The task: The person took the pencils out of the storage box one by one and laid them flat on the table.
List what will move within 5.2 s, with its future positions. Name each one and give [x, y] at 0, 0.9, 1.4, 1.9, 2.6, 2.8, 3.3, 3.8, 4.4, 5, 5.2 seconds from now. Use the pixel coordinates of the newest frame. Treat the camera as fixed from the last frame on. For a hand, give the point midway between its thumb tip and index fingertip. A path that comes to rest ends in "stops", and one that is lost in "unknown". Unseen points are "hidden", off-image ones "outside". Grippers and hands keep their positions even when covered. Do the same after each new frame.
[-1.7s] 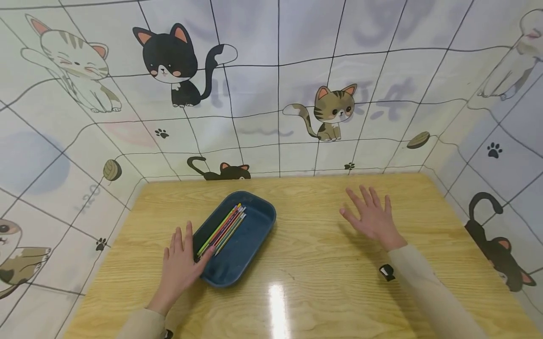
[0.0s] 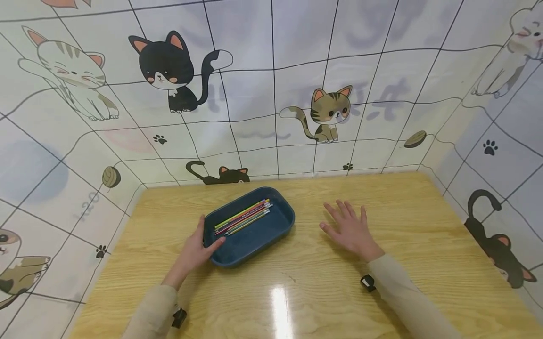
orange pencil: [243, 216] [251, 216] [257, 219] [257, 220] [253, 222] [255, 223] [260, 225] [256, 221] [259, 211] [289, 197] [298, 195]
left hand: [216, 226] [222, 233] [225, 231] stops
right hand: [327, 214] [311, 209] [283, 219] [273, 215] [267, 219] [267, 222] [264, 228] [260, 223] [265, 213] [294, 198] [303, 196]

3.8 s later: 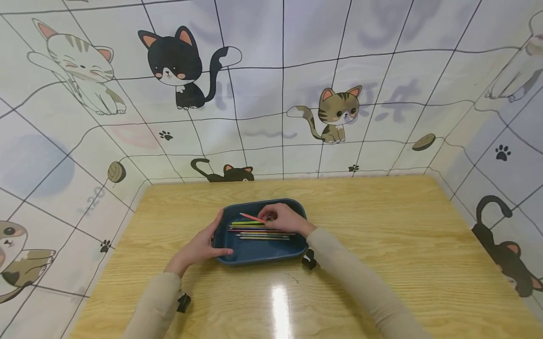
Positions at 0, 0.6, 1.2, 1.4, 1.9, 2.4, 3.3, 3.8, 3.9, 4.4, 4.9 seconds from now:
orange pencil: [260, 220] [264, 211] [295, 197] [303, 196] [318, 195] [325, 196] [330, 192] [330, 192] [330, 192] [330, 187] [330, 187]
right hand: [264, 222] [269, 212] [299, 199] [308, 196] [323, 196] [332, 196] [336, 191] [336, 191] [336, 189] [339, 189] [322, 196]

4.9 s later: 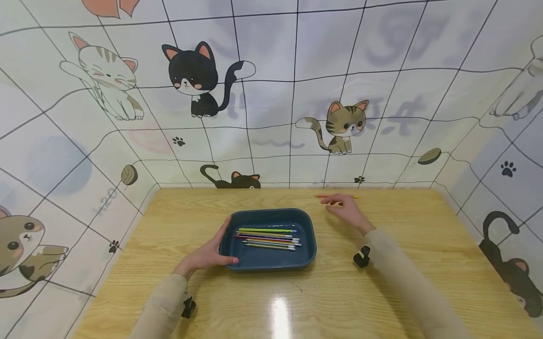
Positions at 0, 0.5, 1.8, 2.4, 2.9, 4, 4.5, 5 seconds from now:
yellow pencil: hidden hidden hidden hidden [265, 233] [265, 233] [260, 227] [265, 220]
right hand: [328, 205] [314, 212] [276, 235] [278, 239] [279, 239] [276, 237] [275, 233] [280, 227]

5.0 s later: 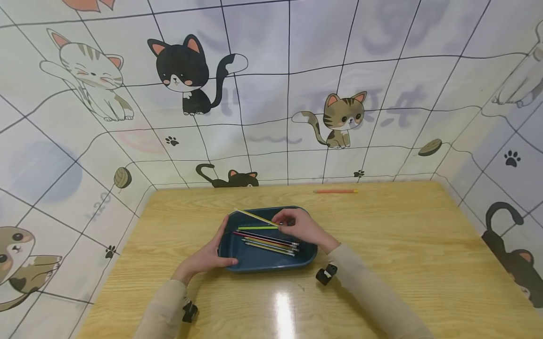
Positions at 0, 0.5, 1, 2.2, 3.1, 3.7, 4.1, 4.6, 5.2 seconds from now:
yellow pencil: [263, 219] [283, 211] [313, 207] [337, 200] [338, 197] stops
right hand: [279, 226] [301, 217] [325, 211] [352, 202] [355, 197] [352, 195] [353, 196] [351, 196] [326, 204]

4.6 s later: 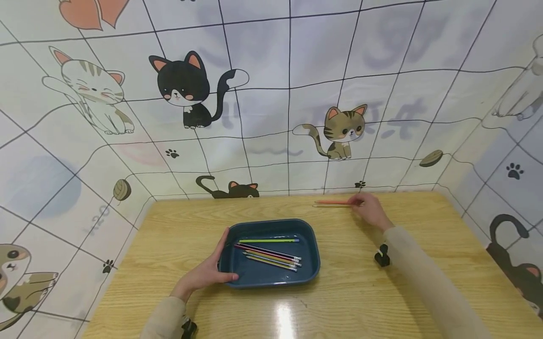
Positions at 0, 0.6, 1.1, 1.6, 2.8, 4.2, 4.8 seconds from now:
right hand: [353, 206] [328, 216] [299, 240] [285, 251] [275, 255] [274, 256] [273, 250]

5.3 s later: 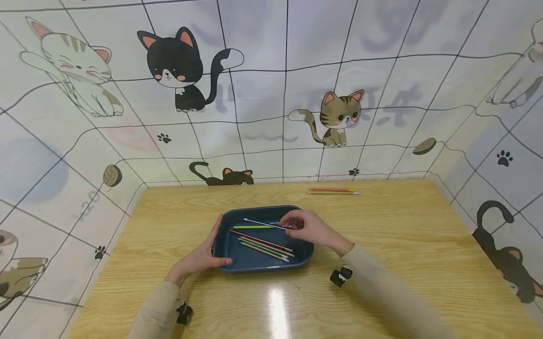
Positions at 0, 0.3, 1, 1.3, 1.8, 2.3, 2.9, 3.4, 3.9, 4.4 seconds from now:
dark blue striped pencil: [273, 226] [288, 223] [315, 214] [325, 206] [332, 200] [334, 201] [333, 198] stops
right hand: [286, 230] [302, 228] [326, 219] [337, 210] [343, 203] [345, 203] [342, 197] [344, 197] stops

